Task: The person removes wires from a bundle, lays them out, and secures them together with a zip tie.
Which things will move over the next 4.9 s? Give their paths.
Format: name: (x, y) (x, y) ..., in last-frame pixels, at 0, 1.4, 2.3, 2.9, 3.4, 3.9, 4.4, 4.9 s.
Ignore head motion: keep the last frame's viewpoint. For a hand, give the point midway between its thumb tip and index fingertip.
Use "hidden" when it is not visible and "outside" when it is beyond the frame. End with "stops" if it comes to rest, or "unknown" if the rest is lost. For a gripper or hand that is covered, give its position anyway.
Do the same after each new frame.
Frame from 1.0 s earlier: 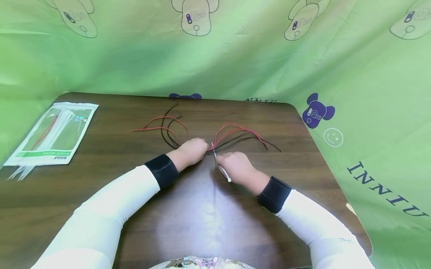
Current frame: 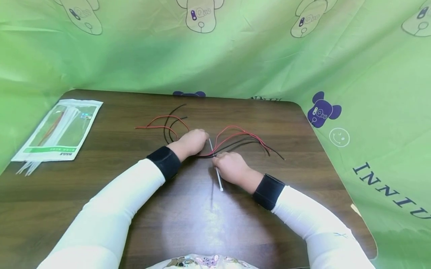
white zip tie: (215, 164) (218, 162) (217, 158) (219, 152) stops
left hand: (205, 141) (207, 144) (211, 137) (219, 131) stops
right hand: (217, 167) (221, 179) (225, 168) (222, 149) (224, 140) (225, 136) (223, 137) (220, 137)

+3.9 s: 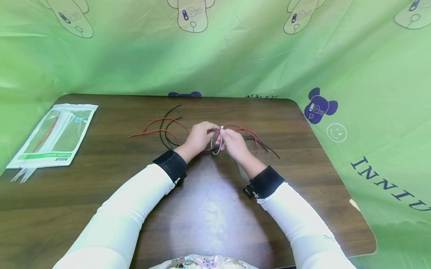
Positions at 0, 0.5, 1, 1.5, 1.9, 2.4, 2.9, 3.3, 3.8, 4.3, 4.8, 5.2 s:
white zip tie: (218, 149) (217, 149) (216, 149) (215, 150) (215, 148) (214, 148) (214, 148) (214, 147) (214, 147) (214, 147) (212, 146) (212, 143)
left hand: (218, 130) (218, 129) (217, 130) (215, 130) (214, 131) (214, 133) (213, 134) (214, 135) (215, 136) (215, 137) (213, 138) (205, 135)
right hand: (220, 136) (218, 137) (216, 137) (214, 139) (215, 132) (215, 131) (214, 133) (214, 134) (216, 135) (217, 135) (217, 134) (216, 121)

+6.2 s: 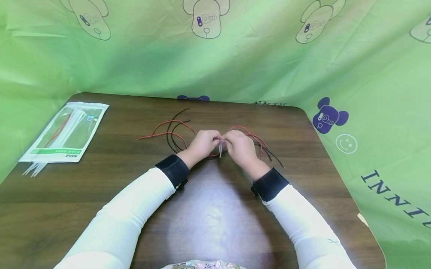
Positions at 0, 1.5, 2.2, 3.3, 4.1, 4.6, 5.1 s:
white zip tie: (221, 149) (220, 149) (220, 147) (222, 148) (228, 149) (224, 158) (218, 173)
left hand: (223, 141) (224, 145) (222, 148) (218, 153) (222, 157) (217, 154) (214, 153)
right hand: (224, 140) (226, 141) (226, 140) (230, 148) (239, 146) (232, 169) (221, 208)

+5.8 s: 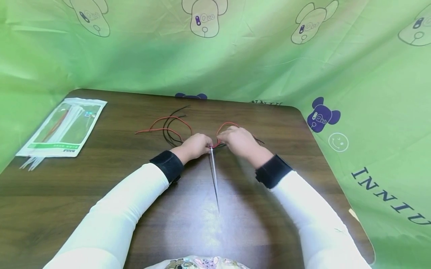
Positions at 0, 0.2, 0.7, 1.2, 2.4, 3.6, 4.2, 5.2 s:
white zip tie: (214, 171) (214, 171) (215, 169) (218, 170) (221, 170) (223, 169) stops
left hand: (211, 152) (211, 152) (210, 152) (205, 152) (169, 142) (133, 145) (129, 147) (105, 152)
right hand: (221, 141) (215, 145) (215, 149) (217, 151) (221, 150) (224, 149) (224, 149) (228, 149)

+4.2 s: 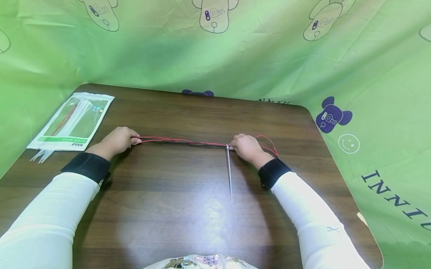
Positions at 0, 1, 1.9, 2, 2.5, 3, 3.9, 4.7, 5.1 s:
bundle of red and black wires: (213, 144) (215, 146) (223, 145) (225, 146) (230, 139) (225, 139) (219, 138) stops
white zip tie: (230, 169) (231, 168) (232, 167) (232, 166) (234, 159) (228, 163) (220, 161) stops
left hand: (136, 143) (112, 147) (225, 136) (230, 137) (233, 142) (227, 141) (218, 140) stops
right hand: (230, 148) (234, 148) (235, 147) (237, 147) (237, 142) (234, 140) (234, 139) (228, 142) (218, 147)

